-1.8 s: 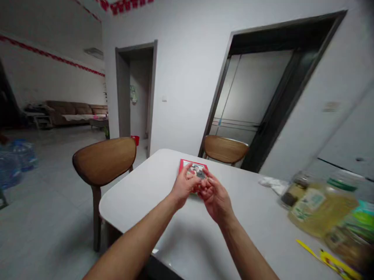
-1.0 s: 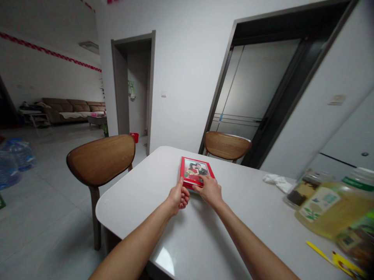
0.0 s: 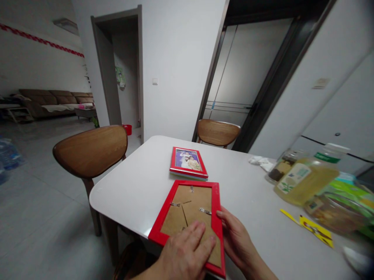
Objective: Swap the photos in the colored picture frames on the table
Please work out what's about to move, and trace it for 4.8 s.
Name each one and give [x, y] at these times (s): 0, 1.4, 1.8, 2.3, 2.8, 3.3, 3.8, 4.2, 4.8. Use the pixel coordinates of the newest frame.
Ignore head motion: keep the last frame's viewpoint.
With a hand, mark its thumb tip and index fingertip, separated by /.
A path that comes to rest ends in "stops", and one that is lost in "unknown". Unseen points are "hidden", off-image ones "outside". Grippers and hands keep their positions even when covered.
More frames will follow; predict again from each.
red picture frame: [190, 219] [188, 214] [186, 212] [187, 213] [189, 213] [188, 212] [191, 213] [192, 213] [198, 216]
brown backing board: [191, 218] [186, 211] [186, 211] [186, 211] [186, 211] [186, 211] [187, 205] [159, 200] [145, 201]
left hand: [207, 266]/[215, 239] [171, 226]/[170, 201] [163, 219]/[167, 199] [162, 219]/[167, 199] [164, 219]/[167, 199] [164, 218]/[169, 199] [174, 214]/[172, 199] [150, 194]/[151, 196] [134, 196]/[132, 186]
right hand: [216, 210]/[204, 200] [203, 205]/[200, 203] [175, 202]/[174, 203] [183, 189]/[183, 188] [185, 203]/[180, 194] [185, 221]/[183, 212] [194, 209]/[190, 199] [200, 205]/[202, 195] [217, 210]/[218, 198]

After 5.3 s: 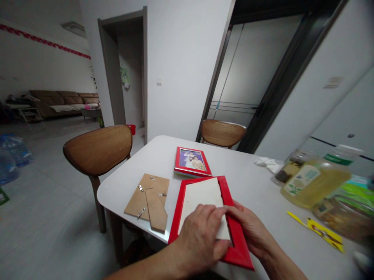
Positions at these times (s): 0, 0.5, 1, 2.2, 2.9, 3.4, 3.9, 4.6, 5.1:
brown backing board: [150, 200] [150, 200] [150, 200] [150, 200] [150, 200] [150, 200] [148, 193] [200, 206] [204, 205]
photo of couple in red dress and dark suit: [202, 205] [174, 202] [177, 207] [178, 175] [209, 215] [205, 215] [206, 213] [206, 213] hidden
left hand: [229, 245]/[230, 212] [156, 208]/[156, 192] [163, 226]/[169, 205] [167, 187]/[169, 177] [194, 246]/[195, 218] [197, 259]/[199, 229] [141, 233]/[143, 206] [194, 239]/[192, 215] [197, 239]/[195, 220]
right hand: [222, 204]/[216, 201] [228, 212]/[226, 208] [226, 214]/[227, 208] [200, 200]/[194, 196] [221, 206]/[214, 195] [215, 204]/[218, 202] [166, 216]/[167, 202] [219, 238]/[212, 221] [218, 236]/[213, 222]

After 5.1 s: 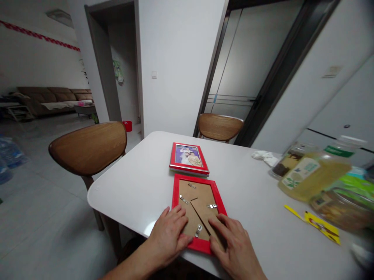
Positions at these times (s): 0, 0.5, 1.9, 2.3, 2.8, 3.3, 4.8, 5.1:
red picture frame: [198, 210] [198, 207] [197, 216] [197, 214] [198, 215] [198, 217] [249, 186] [249, 195]
photo of couple in red dress and dark suit: hidden hidden hidden hidden hidden hidden [248, 186] [247, 193]
left hand: [193, 241]/[191, 220] [194, 254]/[189, 233] [189, 257]/[185, 240] [188, 257]/[185, 240] [189, 258]/[186, 240] [189, 261]/[185, 240] [249, 207]/[228, 177] [237, 209]/[227, 192]
right hand: [214, 236]/[209, 221] [202, 246]/[193, 234] [215, 213]/[215, 219] [185, 202]/[183, 206] [183, 203]/[182, 212] [191, 184]/[194, 188] [271, 206]/[267, 193] [270, 201]/[265, 193]

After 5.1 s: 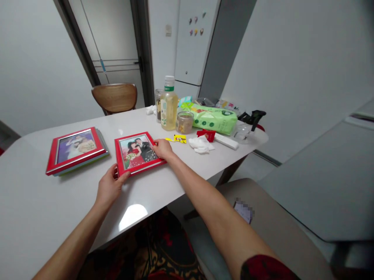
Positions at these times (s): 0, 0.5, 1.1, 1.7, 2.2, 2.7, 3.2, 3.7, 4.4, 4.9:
red picture frame: [139, 152] [128, 153] [111, 165] stops
photo of couple in red dress and dark suit: [138, 152] [126, 153] [112, 164] stops
red picture frame: [77, 149] [77, 149] [71, 156] [63, 225] [81, 218] [87, 215] [87, 215] [84, 216] [87, 215] [86, 212]
brown backing board: hidden hidden hidden [36, 231] [63, 224] [58, 227] stops
purple wedding photo: [77, 146] [77, 146] [71, 155] hidden hidden hidden hidden hidden hidden hidden
left hand: [129, 171]/[122, 162] [94, 172]/[85, 160] [63, 186]/[58, 176] [4, 251]/[10, 214] [45, 249]/[37, 224] [47, 249]/[41, 226] [46, 249]/[39, 225] [47, 249]/[40, 225] [47, 244]/[42, 221] [49, 240]/[44, 217]
right hand: [152, 146]/[150, 143] [123, 147]/[122, 142] [79, 153]/[84, 154] [65, 270]/[11, 278] outside/[31, 276] [97, 205]/[96, 202] [96, 193]/[97, 191] [52, 217]/[61, 221] [75, 214]/[65, 208] [82, 224]/[78, 214]

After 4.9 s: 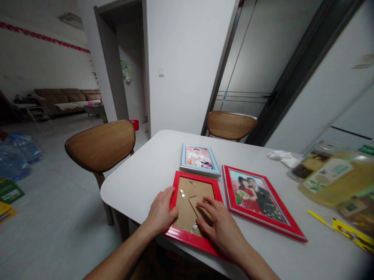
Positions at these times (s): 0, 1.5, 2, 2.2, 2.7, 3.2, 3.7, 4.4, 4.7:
red picture frame: [198, 210] [200, 213] [200, 213] [201, 213] [207, 215] [205, 214] [205, 215] [203, 213] [203, 213]
brown backing board: [196, 207] [173, 196] [148, 192] [150, 194] [141, 194] stops
purple wedding photo: hidden [202, 210] [202, 210] [201, 212] [204, 208] [170, 195] [171, 202] [171, 193] [188, 194]
left hand: [174, 206]/[175, 188] [162, 185]/[161, 189] [140, 182]/[138, 185] [141, 186]/[139, 176] [231, 249]/[221, 209] [155, 201]/[155, 182] [152, 210]/[154, 198] [174, 216]/[185, 193] [183, 199]/[185, 185]
right hand: [198, 219]/[194, 206] [227, 199]/[224, 193] [230, 208]/[230, 199] [221, 211]/[222, 195] [226, 206]/[232, 190] [225, 206]/[230, 194] [224, 210]/[226, 201] [182, 191]/[184, 174] [202, 193]/[200, 184]

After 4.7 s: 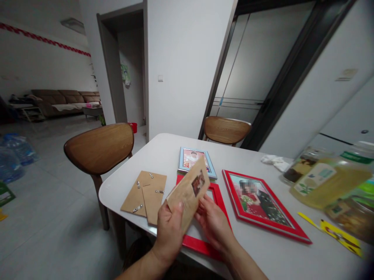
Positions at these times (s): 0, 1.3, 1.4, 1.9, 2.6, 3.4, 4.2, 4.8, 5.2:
red picture frame: [205, 215] [205, 215] [205, 215] [205, 215] [205, 215] [205, 215] [192, 205] stops
brown backing board: [146, 195] [146, 195] [146, 195] [145, 196] [177, 200] [194, 204] stops
purple wedding photo: [187, 194] [199, 211] [199, 211] [197, 208] [197, 208] hidden hidden hidden hidden
left hand: [182, 200]/[183, 186] [196, 238]/[196, 218] [196, 234]/[195, 216] [154, 222]/[152, 199] [171, 228]/[171, 203] [185, 229]/[185, 211] [191, 250]/[189, 227] [188, 244]/[185, 229] [185, 244]/[183, 231]
right hand: [200, 195]/[198, 187] [210, 201]/[213, 203] [209, 202]/[213, 201] [179, 206]/[177, 197] [195, 222]/[190, 207] [207, 227]/[204, 212] [204, 224]/[202, 213] [194, 237]/[187, 228] [208, 205]/[202, 201]

